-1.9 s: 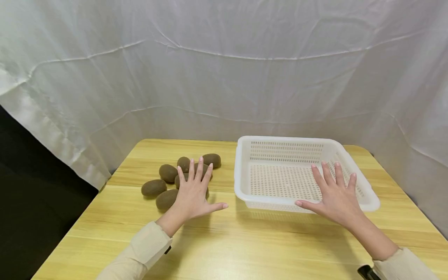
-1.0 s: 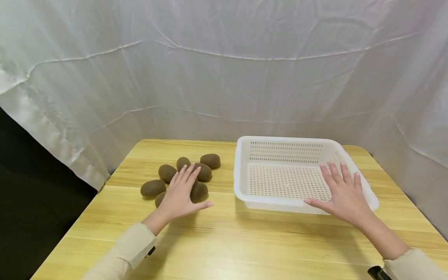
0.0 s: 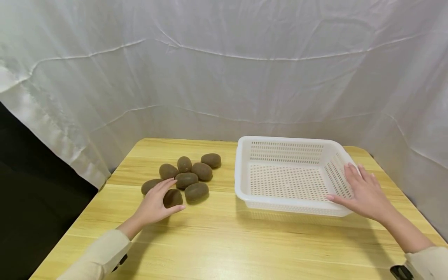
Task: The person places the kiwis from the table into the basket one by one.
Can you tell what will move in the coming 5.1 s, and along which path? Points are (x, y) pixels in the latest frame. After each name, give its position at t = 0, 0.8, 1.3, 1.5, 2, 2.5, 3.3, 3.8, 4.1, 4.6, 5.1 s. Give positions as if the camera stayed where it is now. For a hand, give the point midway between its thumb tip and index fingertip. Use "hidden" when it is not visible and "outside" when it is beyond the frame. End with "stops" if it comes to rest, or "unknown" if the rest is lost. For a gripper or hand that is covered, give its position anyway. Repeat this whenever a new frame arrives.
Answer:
brown kiwi: (170, 199) (170, 199) (170, 199) (170, 199) (169, 199) (171, 193) (178, 186) (192, 183) (200, 181) (214, 174) (228, 170)
left hand: (182, 192) (173, 196) (169, 198) (168, 199) (168, 198) (170, 192) (176, 184) (190, 181) (198, 179) (211, 173) (226, 169)

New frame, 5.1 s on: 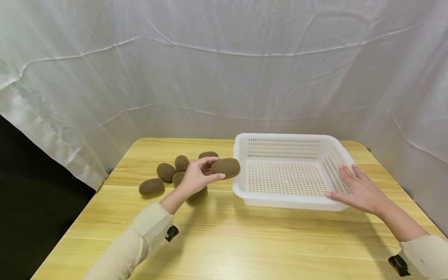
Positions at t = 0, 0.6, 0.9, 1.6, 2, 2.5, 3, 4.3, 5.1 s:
brown kiwi: (225, 168) (241, 169) (249, 171) (269, 177) (270, 189) (261, 190) stops
left hand: (223, 167) (240, 167) (249, 170) (269, 175) (271, 188) (271, 177) (261, 169) (225, 180) (205, 185)

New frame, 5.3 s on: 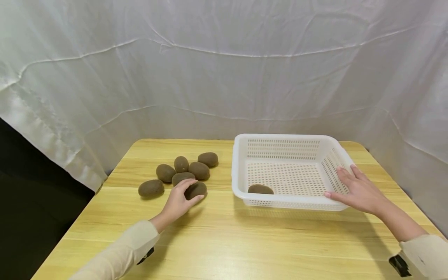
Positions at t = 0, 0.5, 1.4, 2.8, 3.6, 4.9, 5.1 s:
brown kiwi: (195, 191) (195, 192) (196, 194) (211, 168) (232, 164) (260, 174) (258, 176)
left hand: (202, 188) (197, 191) (196, 192) (210, 168) (231, 163) (262, 174) (261, 177)

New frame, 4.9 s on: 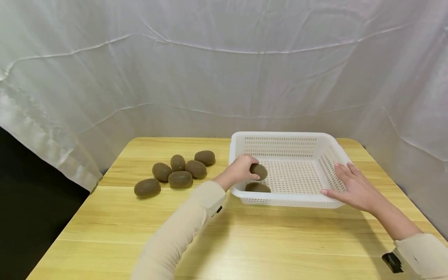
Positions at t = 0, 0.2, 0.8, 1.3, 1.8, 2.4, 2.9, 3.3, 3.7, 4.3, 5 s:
brown kiwi: (257, 172) (255, 175) (248, 176) stops
left hand: (259, 173) (258, 176) (257, 164) (245, 164) (232, 168) (213, 177) (195, 179) (188, 178) (183, 179) (183, 182) (185, 184)

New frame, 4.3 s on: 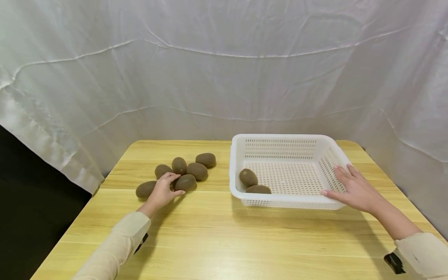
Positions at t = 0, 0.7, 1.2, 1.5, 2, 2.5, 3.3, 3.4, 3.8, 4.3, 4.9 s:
brown kiwi: (185, 184) (186, 186) (189, 186) (191, 182) (200, 177) (211, 172) (239, 168) (242, 168) (249, 167) (253, 162) (255, 161)
left hand: (184, 184) (186, 186) (189, 186) (190, 182) (199, 178) (210, 172) (239, 168) (241, 168) (249, 167) (253, 160) (256, 159)

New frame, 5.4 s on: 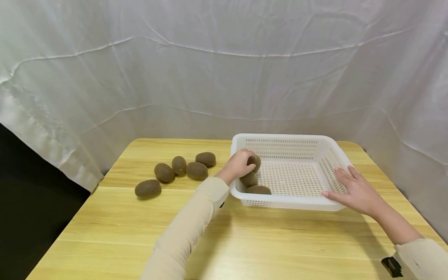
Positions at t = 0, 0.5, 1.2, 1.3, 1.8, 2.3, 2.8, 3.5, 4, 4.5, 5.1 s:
left hand: (257, 160) (246, 156) (226, 160) (225, 161) (217, 170) (208, 176) (194, 181) (175, 183) (158, 181) (151, 182) (151, 186)

